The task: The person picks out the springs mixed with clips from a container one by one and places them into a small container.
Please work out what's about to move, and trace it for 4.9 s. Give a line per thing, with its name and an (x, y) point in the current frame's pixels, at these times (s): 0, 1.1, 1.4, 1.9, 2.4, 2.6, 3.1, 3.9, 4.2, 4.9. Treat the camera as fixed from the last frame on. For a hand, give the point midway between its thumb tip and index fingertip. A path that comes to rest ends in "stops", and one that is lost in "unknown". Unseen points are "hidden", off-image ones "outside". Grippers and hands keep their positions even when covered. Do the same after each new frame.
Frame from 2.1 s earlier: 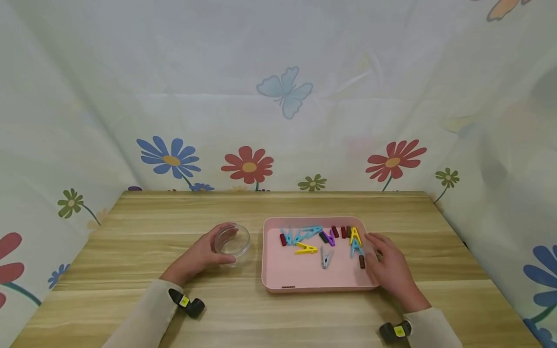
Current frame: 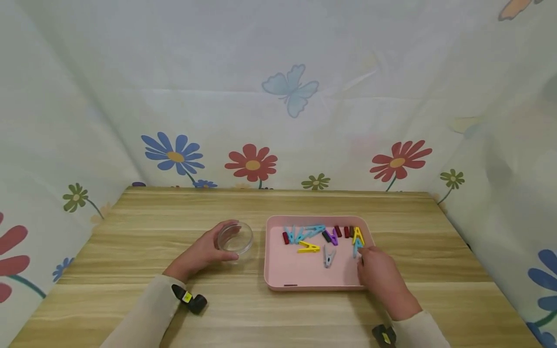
short brown coil spring: hidden (357, 258) (356, 261) (354, 260) (351, 256) (350, 256) (348, 254) (337, 250) (330, 247) (321, 247)
right hand: (353, 256) (344, 258) (343, 260) (340, 258) (336, 254) (335, 254) (335, 252) (323, 248) (315, 246) (307, 245)

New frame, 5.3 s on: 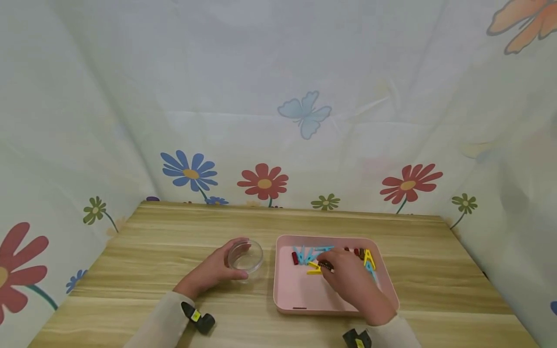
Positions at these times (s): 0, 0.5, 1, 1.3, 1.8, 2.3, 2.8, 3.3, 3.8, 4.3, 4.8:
short brown coil spring: (326, 265) (319, 265) (309, 266) (304, 265) (298, 264) (293, 264) (286, 261) (283, 261) (277, 259) (272, 259) (266, 259)
right hand: (312, 263) (305, 263) (297, 264) (291, 264) (286, 262) (280, 261) (275, 259) (272, 258) (266, 257) (261, 256) (256, 256)

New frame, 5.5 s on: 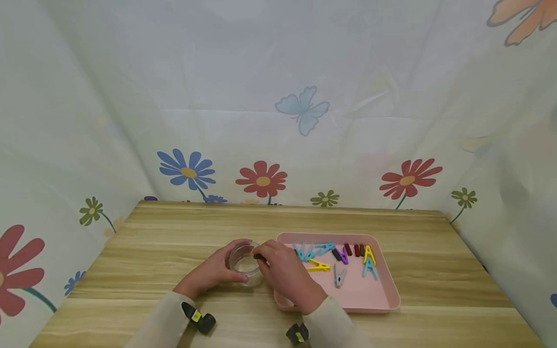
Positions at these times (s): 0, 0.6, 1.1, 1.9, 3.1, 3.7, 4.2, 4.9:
short brown coil spring: (259, 257) (255, 258) (252, 260) (251, 262) hidden (246, 283) stops
right hand: (249, 255) (246, 256) (244, 257) (244, 258) (245, 258) (246, 256) (248, 250) (256, 240)

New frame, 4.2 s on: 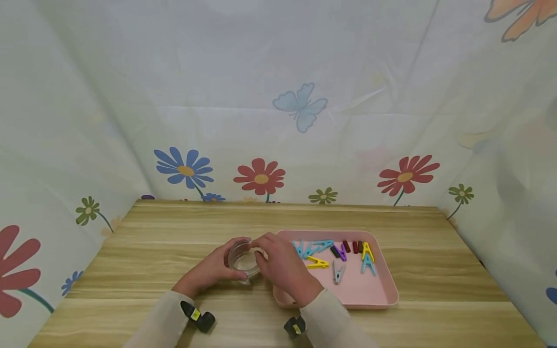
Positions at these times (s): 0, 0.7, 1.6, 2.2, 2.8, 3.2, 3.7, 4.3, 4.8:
right hand: (247, 248) (255, 238) (264, 231) (268, 231) (271, 232) (273, 233) (276, 236) (278, 242) (281, 246)

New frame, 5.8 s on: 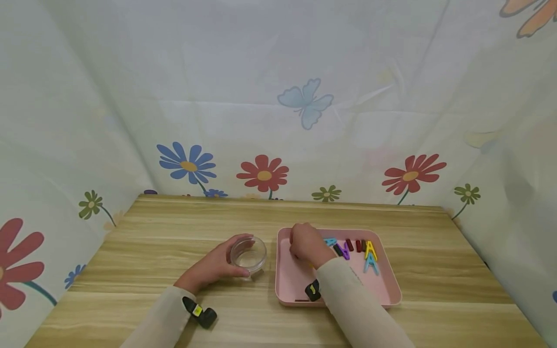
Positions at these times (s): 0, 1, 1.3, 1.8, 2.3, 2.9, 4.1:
right hand: (288, 247) (286, 248) (283, 247) (283, 246) (283, 244) (283, 243) (276, 244)

